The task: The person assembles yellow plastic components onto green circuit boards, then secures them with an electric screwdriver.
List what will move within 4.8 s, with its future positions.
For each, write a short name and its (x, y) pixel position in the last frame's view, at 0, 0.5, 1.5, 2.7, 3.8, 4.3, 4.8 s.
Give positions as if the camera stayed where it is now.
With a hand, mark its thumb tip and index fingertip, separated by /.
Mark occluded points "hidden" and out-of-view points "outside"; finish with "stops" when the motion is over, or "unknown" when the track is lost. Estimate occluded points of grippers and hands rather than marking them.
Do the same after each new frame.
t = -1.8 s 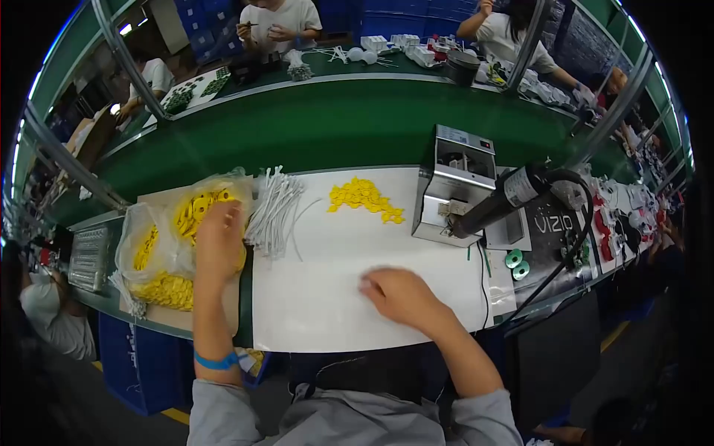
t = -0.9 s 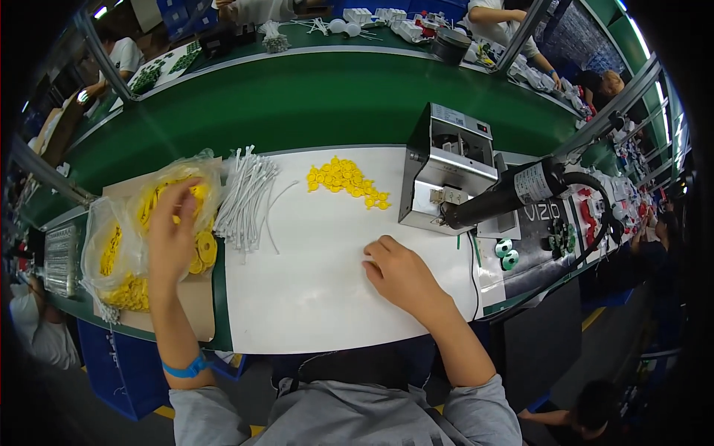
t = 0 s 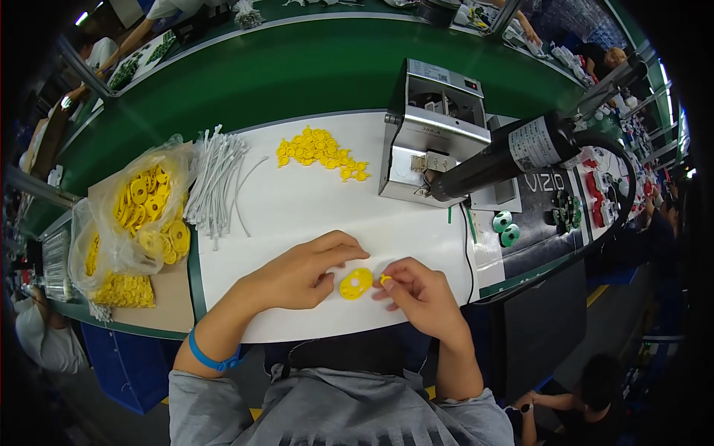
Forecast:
yellow oval plastic housing: (356, 283) (356, 265) (341, 256) (406, 260) (367, 257) (353, 258) (346, 256)
small yellow plastic button: (385, 280) (378, 250) (340, 255) (407, 262) (367, 257) (353, 258) hidden
green oval circuit board: (510, 235) (510, 235) (510, 235) (514, 237) (491, 247) (413, 261) (383, 261)
left hand: (329, 279)/(364, 255) (350, 281)/(364, 225) (336, 271)/(346, 220) (397, 276)/(408, 230) (362, 272)/(372, 225) (348, 274)/(359, 227) (347, 270)/(355, 223)
right hand: (387, 283)/(384, 273) (384, 256)/(384, 249) (411, 211)/(422, 216) (520, 230)/(534, 216) (477, 254)/(489, 233) (387, 264)/(396, 247) (376, 250)/(377, 242)

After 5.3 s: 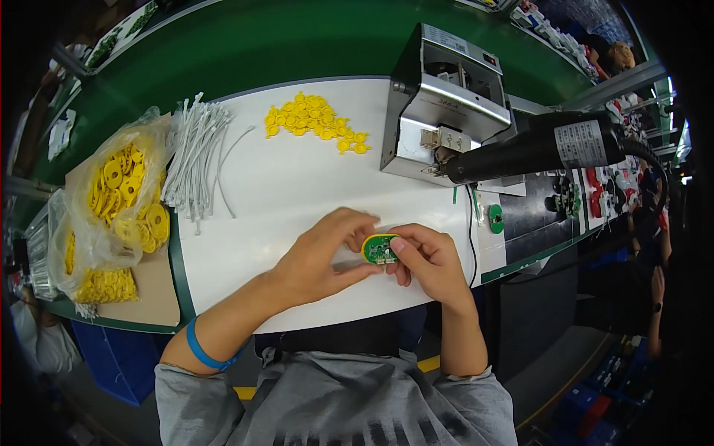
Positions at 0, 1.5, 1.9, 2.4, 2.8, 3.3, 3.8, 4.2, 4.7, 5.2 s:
black electric screwdriver: (541, 151) (541, 151) (548, 162) (549, 100) (514, 159) (505, 167) (505, 170) (499, 169) (497, 190) (539, 207)
yellow oval plastic housing: (377, 248) (397, 245) hidden hidden hidden hidden hidden hidden hidden hidden
green oval circuit board: (380, 249) (409, 247) (424, 218) (414, 198) (406, 194) (406, 196) (404, 196) (390, 191) (381, 170) (419, 152)
left hand: (370, 270)/(375, 218) (394, 263)/(399, 238) (405, 234)/(409, 216) (402, 216)/(404, 199) (399, 212)/(397, 196) (398, 213)/(396, 197) (396, 213)/(396, 198) (386, 209)/(385, 194) (378, 195)/(380, 176) (404, 181)/(410, 160)
right hand: (390, 246)/(381, 241) (449, 225)/(446, 225) (568, 175)/(576, 113) (526, 52)/(548, 55) (479, 121)/(504, 104) (465, 137)/(492, 115) (468, 137)/(494, 118) (445, 137)/(469, 119) (434, 149)/(458, 130) (515, 145)/(529, 136)

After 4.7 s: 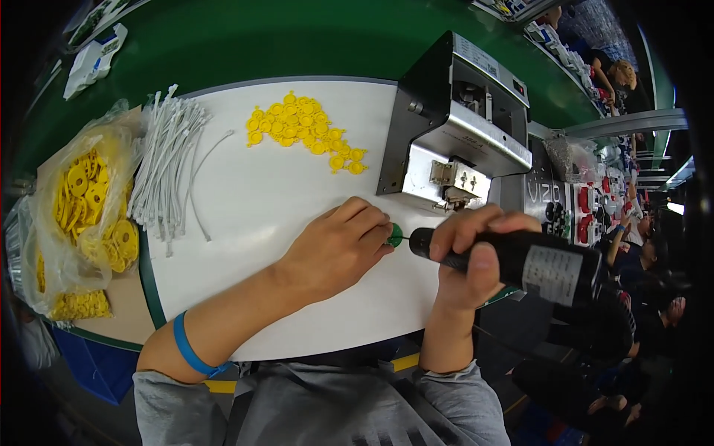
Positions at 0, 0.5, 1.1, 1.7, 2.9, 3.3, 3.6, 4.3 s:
black electric screwdriver: (513, 259) (543, 274) (596, 229) (533, 223) (554, 214) stops
yellow oval plastic housing: hidden hidden hidden hidden hidden (111, 178) (93, 178) (307, 289)
green oval circuit board: (394, 234) (416, 225) (422, 246) (396, 258) (313, 305) (109, 187) (91, 184) (309, 295)
short white cable: (192, 182) (192, 182) (192, 182) (192, 182) (192, 182) (192, 170) (192, 157) (338, 249)
left hand: (383, 253)/(389, 234) (412, 235)/(424, 213) (419, 266)/(430, 244) (395, 277)/(404, 231) (297, 329)/(312, 286) (86, 215)/(92, 171) (65, 208)/(74, 171) (312, 349)/(305, 284)
right hand: (480, 255)/(507, 221) (554, 236)/(562, 210) (638, 211)/(646, 190) (554, 253)/(569, 196) (408, 330)/(430, 312) (154, 173)/(148, 154) (93, 236)/(91, 226) (354, 352)/(358, 320)

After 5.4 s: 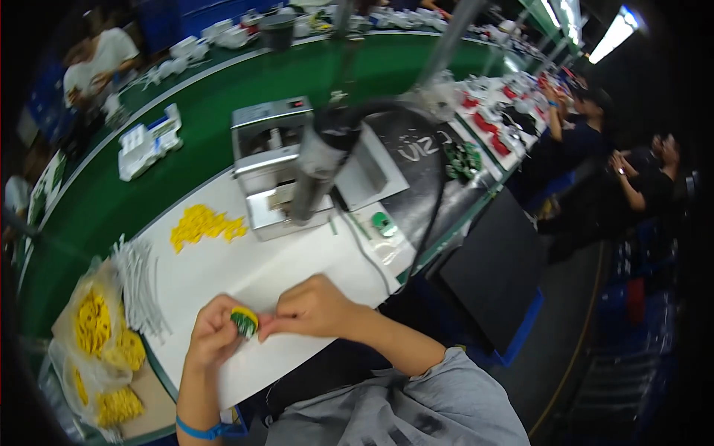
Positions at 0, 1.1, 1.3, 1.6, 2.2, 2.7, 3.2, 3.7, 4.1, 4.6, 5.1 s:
yellow oval plastic housing: (245, 319) (524, 190) (521, 185) (523, 188) hidden hidden hidden hidden hidden hidden hidden
green oval circuit board: (243, 323) (524, 190) (521, 186) (524, 189) hidden hidden hidden hidden hidden hidden hidden
yellow oval plastic housing: hidden hidden hidden hidden hidden hidden (122, 345) (139, 314) (146, 311) (151, 308) (156, 306)
green oval circuit board: (383, 224) (383, 224) (383, 224) (383, 224) (389, 221) (319, 253) (239, 290) (239, 290) (239, 290) (239, 290) (226, 273)
left hand: (232, 327)/(244, 309) (321, 273)/(299, 265) (309, 259)/(293, 257) (244, 269)/(236, 261) (89, 329)/(84, 323) (71, 349)/(66, 343) (126, 351)/(115, 336) (146, 326)/(126, 297) (155, 320)/(135, 290) (159, 317)/(141, 290) (164, 316)/(144, 289)
right hand: (270, 335)/(286, 321) (529, 190)/(529, 194) (529, 180)/(531, 184) (532, 179)/(531, 182) (376, 230)/(383, 213) (276, 445)/(263, 434) (165, 280)/(162, 272) (161, 299)/(155, 289) (156, 307)/(156, 302) (164, 304)/(169, 294) (166, 298)/(169, 292)

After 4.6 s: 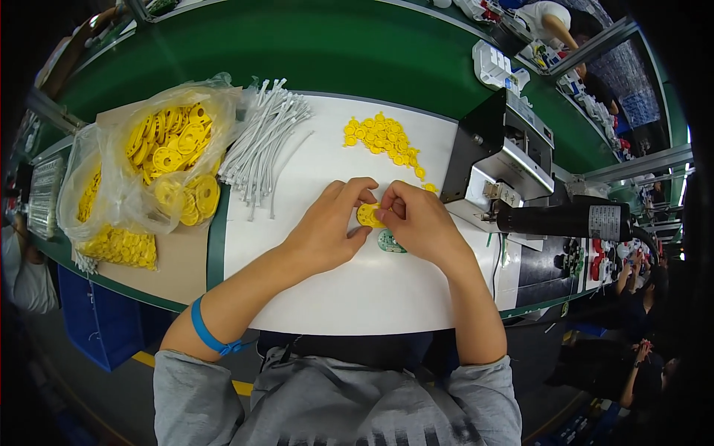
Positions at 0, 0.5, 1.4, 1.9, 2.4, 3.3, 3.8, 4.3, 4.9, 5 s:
black electric screwdriver: (563, 221) (563, 221) (563, 221) (563, 221) (563, 221) (589, 205) (550, 221) (534, 224) (544, 214) (572, 220)
yellow oval plastic housing: (369, 215) (379, 219) (410, 221) (402, 223) (429, 247) hidden hidden hidden hidden hidden
green oval circuit board: (392, 242) (398, 219) (398, 226) (392, 226) (394, 242) (447, 240) (446, 240) (445, 241) (447, 243) (449, 245)
left hand: (365, 231)/(376, 187) (372, 235)/(384, 190) (399, 229)/(404, 221) (392, 232)/(399, 224) (425, 262)/(432, 244) (490, 264)/(496, 251) (484, 259)/(488, 248) (483, 260)/(487, 248) (488, 265)/(492, 253) (491, 268)/(496, 256)
right hand: (380, 221)/(393, 215) (410, 223)/(414, 219) (423, 219)/(422, 218) (414, 223)/(409, 226) (476, 239)/(477, 233) (614, 206)/(624, 201) (578, 217)/(584, 203) (559, 218)/(567, 207) (577, 226)/(580, 204) (600, 227)/(605, 210)

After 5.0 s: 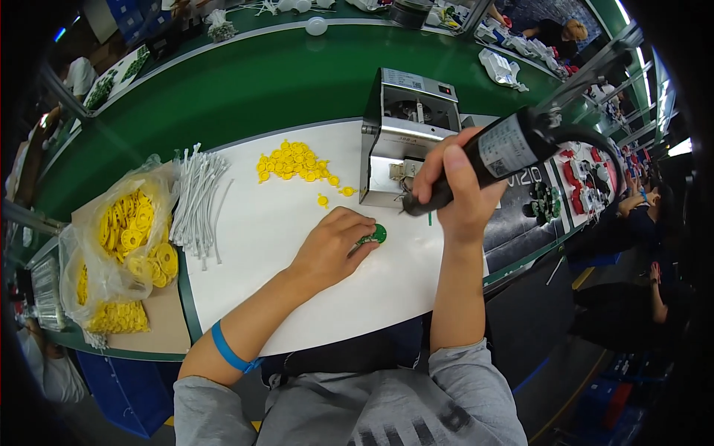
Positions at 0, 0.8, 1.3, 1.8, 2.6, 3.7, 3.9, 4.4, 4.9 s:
black electric screwdriver: (485, 159) (419, 174) (406, 178) (426, 178) (471, 164) stops
yellow oval plastic housing: hidden hidden hidden hidden (134, 198) (295, 215) (320, 233) (515, 346) (586, 283)
green oval circuit board: (375, 234) (364, 234) (354, 237) (341, 247) (136, 201) (299, 216) (321, 241) (514, 351) (586, 283)
short white cable: (215, 220) (215, 220) (215, 220) (215, 220) (259, 209) (316, 209) (307, 239) (416, 371) (558, 292)
left hand: (372, 247)/(372, 234) (367, 246)/(357, 205) (364, 248)/(351, 212) (339, 262)/(331, 217) (143, 203)/(139, 186) (303, 232)/(302, 193) (326, 253)/(327, 204) (503, 351)/(509, 299) (265, 206)/(248, 177)
right hand: (439, 153)/(447, 128) (370, 171)/(385, 149) (350, 184)/(362, 169) (340, 211)/(356, 200) (172, 268)/(165, 263) (319, 223)/(319, 223) (343, 254)/(349, 252) (522, 359)/(516, 342) (590, 285)/(590, 285)

